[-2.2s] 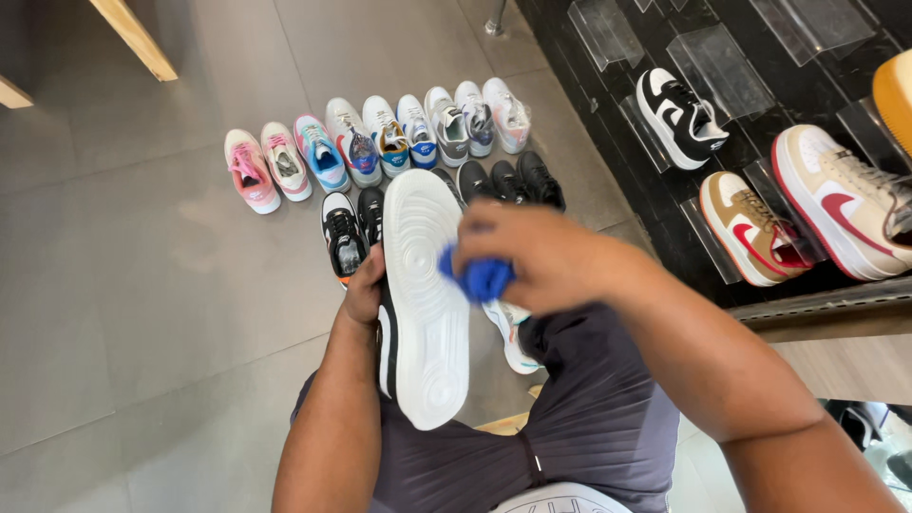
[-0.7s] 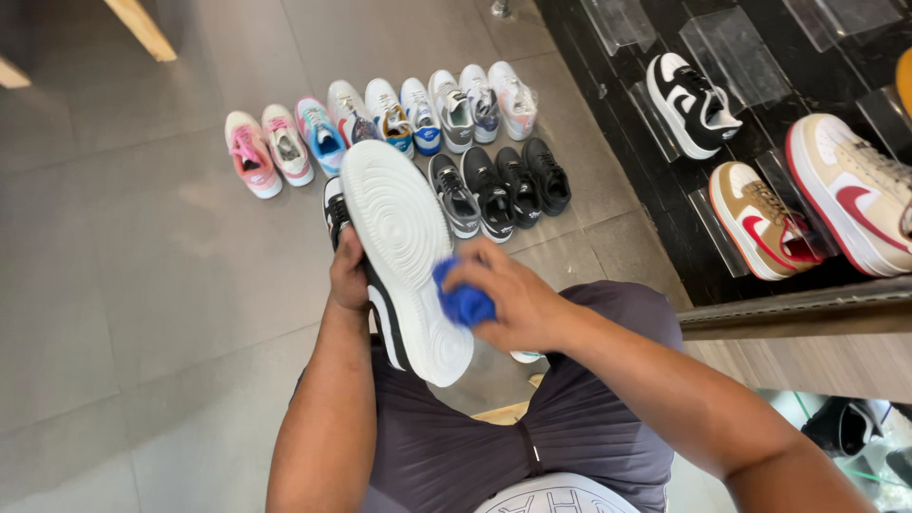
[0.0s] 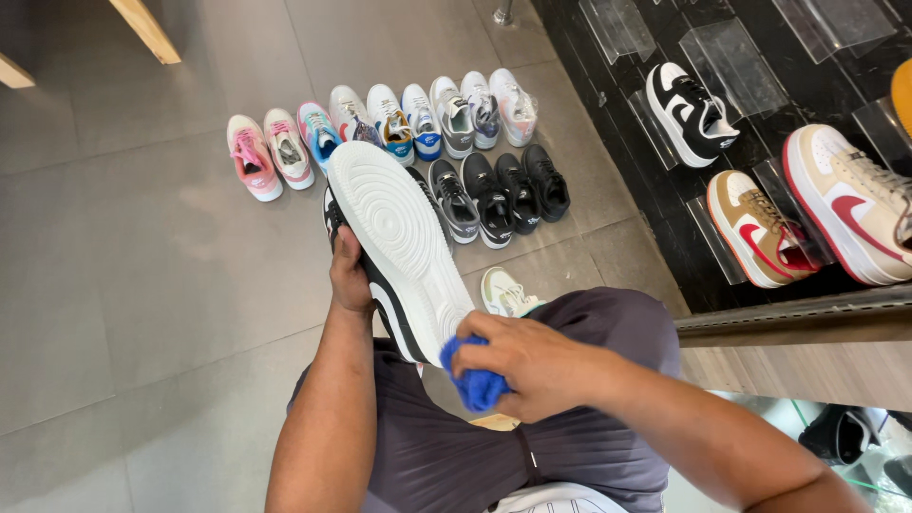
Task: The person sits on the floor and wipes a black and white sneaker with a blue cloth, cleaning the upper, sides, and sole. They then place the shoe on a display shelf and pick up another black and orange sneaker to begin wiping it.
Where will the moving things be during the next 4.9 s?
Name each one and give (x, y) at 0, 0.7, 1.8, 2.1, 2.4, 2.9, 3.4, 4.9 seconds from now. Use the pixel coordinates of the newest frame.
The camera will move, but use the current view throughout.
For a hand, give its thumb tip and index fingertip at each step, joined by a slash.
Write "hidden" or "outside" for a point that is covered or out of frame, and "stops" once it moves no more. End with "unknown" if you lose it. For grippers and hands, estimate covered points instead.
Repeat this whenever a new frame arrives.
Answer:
black sneaker with white swoosh and sole: (399, 259) (404, 273) (400, 254) (423, 259) (416, 258) (407, 253) (384, 248) (429, 278)
blue cloth: (475, 375) (484, 282) (462, 341) (484, 259) (456, 310) (515, 319) (474, 317) (473, 302)
left hand: (342, 234)/(367, 206) (345, 239)/(385, 217) (358, 229)/(380, 205) (390, 216)/(404, 204) (416, 214)/(400, 200) (371, 196)/(379, 196) (324, 200)/(361, 198) (398, 242)/(428, 222)
right hand: (503, 403)/(462, 382) (496, 315)/(466, 292) (486, 376)/(448, 346) (507, 300)/(464, 269) (480, 340)/(439, 312) (537, 349)/(495, 322) (489, 341)/(458, 320) (482, 324)/(459, 290)

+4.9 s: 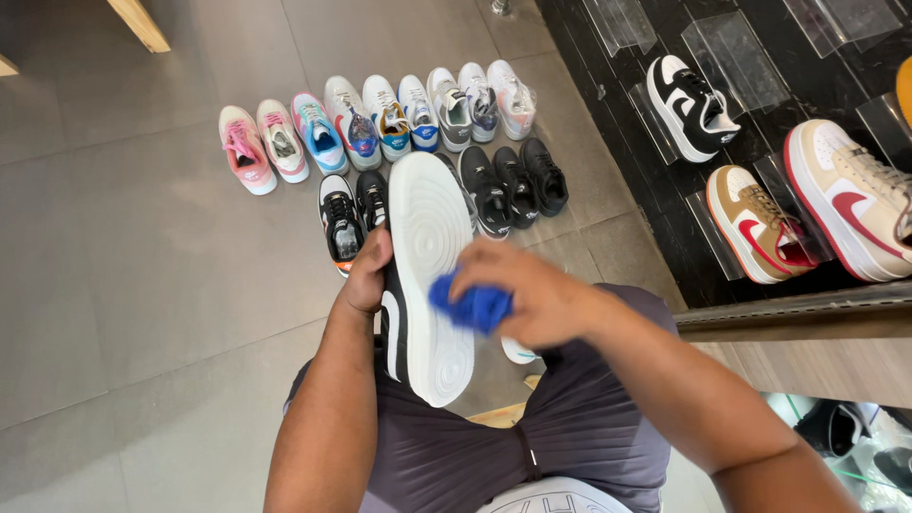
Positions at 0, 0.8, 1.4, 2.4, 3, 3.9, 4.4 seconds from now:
black sneaker with white swoosh and sole: (425, 278) (408, 250) (463, 184) (461, 182) (449, 171) (408, 243) (394, 269)
blue cloth: (470, 304) (498, 309) (508, 290) (518, 222) (502, 185) (485, 289) (507, 281)
left hand: (393, 242)/(424, 220) (366, 194)/(359, 213) (458, 284)/(424, 194) (453, 252)/(436, 204) (440, 243)/(427, 201) unknown
right hand: (480, 326)/(456, 292) (480, 355)/(490, 288) (496, 292)/(501, 273) (493, 264)/(520, 208) (481, 219)/(499, 178) (484, 299)/(486, 285) (479, 291)/(482, 261)

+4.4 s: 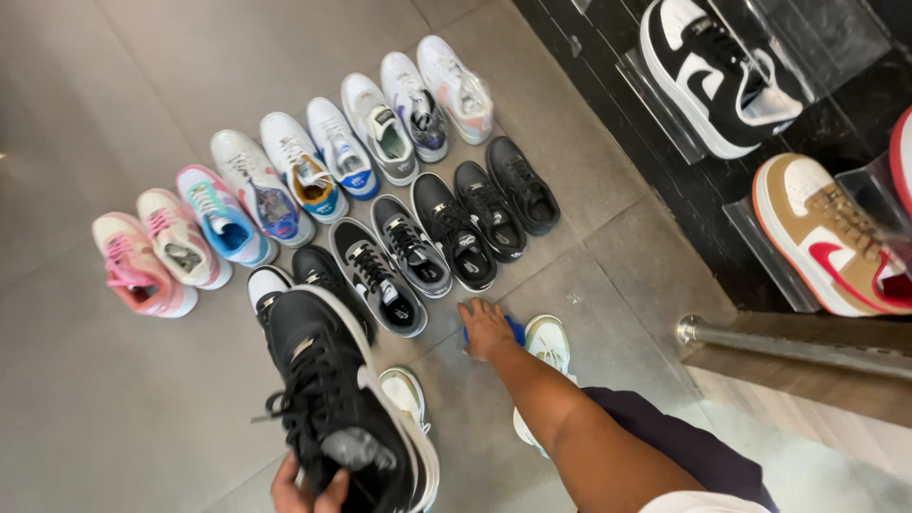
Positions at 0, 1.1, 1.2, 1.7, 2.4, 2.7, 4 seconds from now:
black sneaker with white swoosh and sole: (345, 399) (579, 248) (595, 267) (662, 169) (735, 74) (746, 60) (768, 43)
left hand: (345, 485)/(287, 459) (452, 314)/(439, 259) (469, 252)/(468, 213) (564, 140)/(565, 110) (658, 31)/outside (671, 15)/outside (694, 10)/outside
right hand: (466, 356)/(461, 314) (723, 325)/(686, 286) (744, 334)/(705, 296) (705, 301)/(770, 238) (724, 200)/(785, 172) (739, 176)/(805, 146) (781, 158)/(763, 161)

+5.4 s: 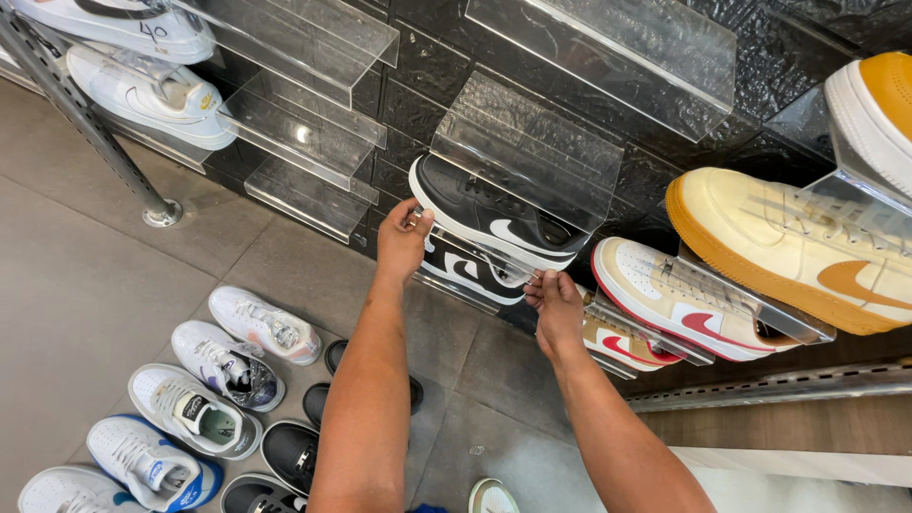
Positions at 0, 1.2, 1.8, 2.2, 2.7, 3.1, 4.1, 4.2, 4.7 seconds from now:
blue cloth: (428, 510) (428, 510) (428, 510) (428, 510) (428, 510) outside (417, 500) (417, 510) outside
left hand: (433, 212)/(425, 200) (427, 211)/(426, 207) (425, 210)/(418, 206) (392, 277)/(381, 267) outside/(355, 491) outside outside outside outside
right hand: (553, 276)/(539, 280) (549, 273)/(534, 279) (544, 275)/(531, 280) (527, 311)/(520, 315) (408, 477)/(414, 477) outside outside/(410, 497) outside/(419, 501) outside

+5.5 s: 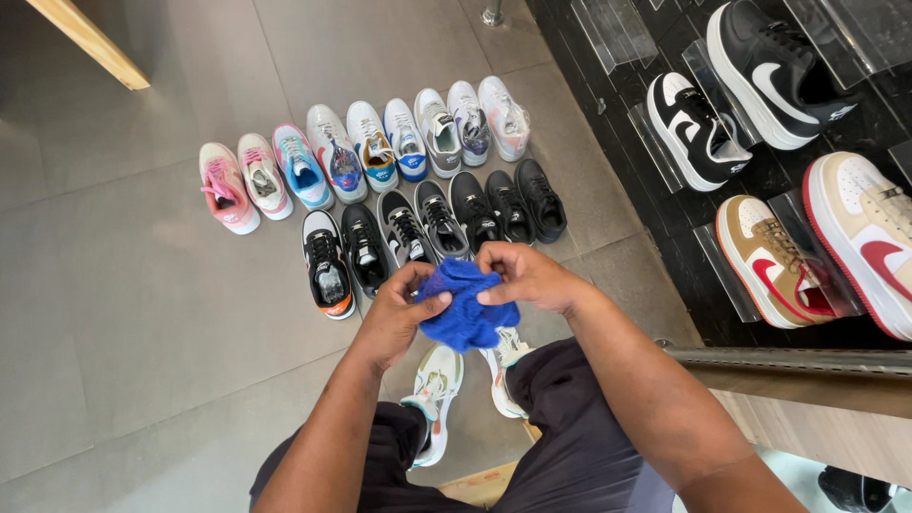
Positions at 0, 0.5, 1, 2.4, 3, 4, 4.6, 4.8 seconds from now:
blue cloth: (465, 305) (461, 311) (434, 288) (531, 345) (499, 324) (512, 350) (544, 378) (503, 310)
left hand: (454, 306)/(440, 283) (456, 313)/(453, 296) (423, 296)/(422, 276) (484, 335)/(493, 347) (389, 270)/(456, 268) (496, 364)/(471, 311) (486, 416)/(480, 386) (484, 364)/(468, 348)
right hand: (477, 308)/(483, 283) (479, 306)/(468, 270) (444, 276)/(442, 254) (559, 287)/(550, 294) (530, 266)/(503, 250) (530, 365)/(519, 319) (645, 372)/(566, 303) (597, 335)/(507, 283)

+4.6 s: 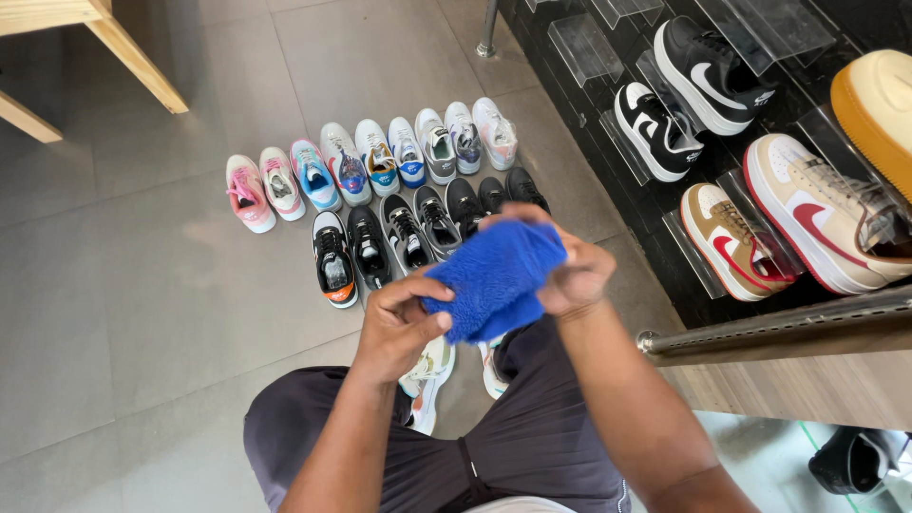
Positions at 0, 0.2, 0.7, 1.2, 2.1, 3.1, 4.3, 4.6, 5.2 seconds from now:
blue cloth: (493, 279) (467, 242) (494, 204) (507, 260) (479, 219) (521, 187) (378, 336) (439, 215) (432, 268)
black, white and orange sneaker: (333, 259) (333, 259) (333, 259) (333, 259) (288, 292) (411, 285) (345, 321) (350, 323) (331, 321)
left hand: (452, 326)/(448, 303) (456, 296)/(442, 283) (429, 314)/(422, 276) (353, 333)/(339, 304) (268, 349)/(250, 349) (343, 343)/(345, 306) (291, 382)/(295, 346) (286, 386)/(289, 345) (261, 399)/(266, 355)
right hand: (569, 268)/(507, 219) (541, 257)/(473, 226) (493, 219)/(495, 184) (515, 276)/(506, 255) (476, 229)/(480, 211) (517, 195)/(525, 173) (406, 357)/(383, 331) (468, 242)/(451, 212) (444, 281)/(430, 248)

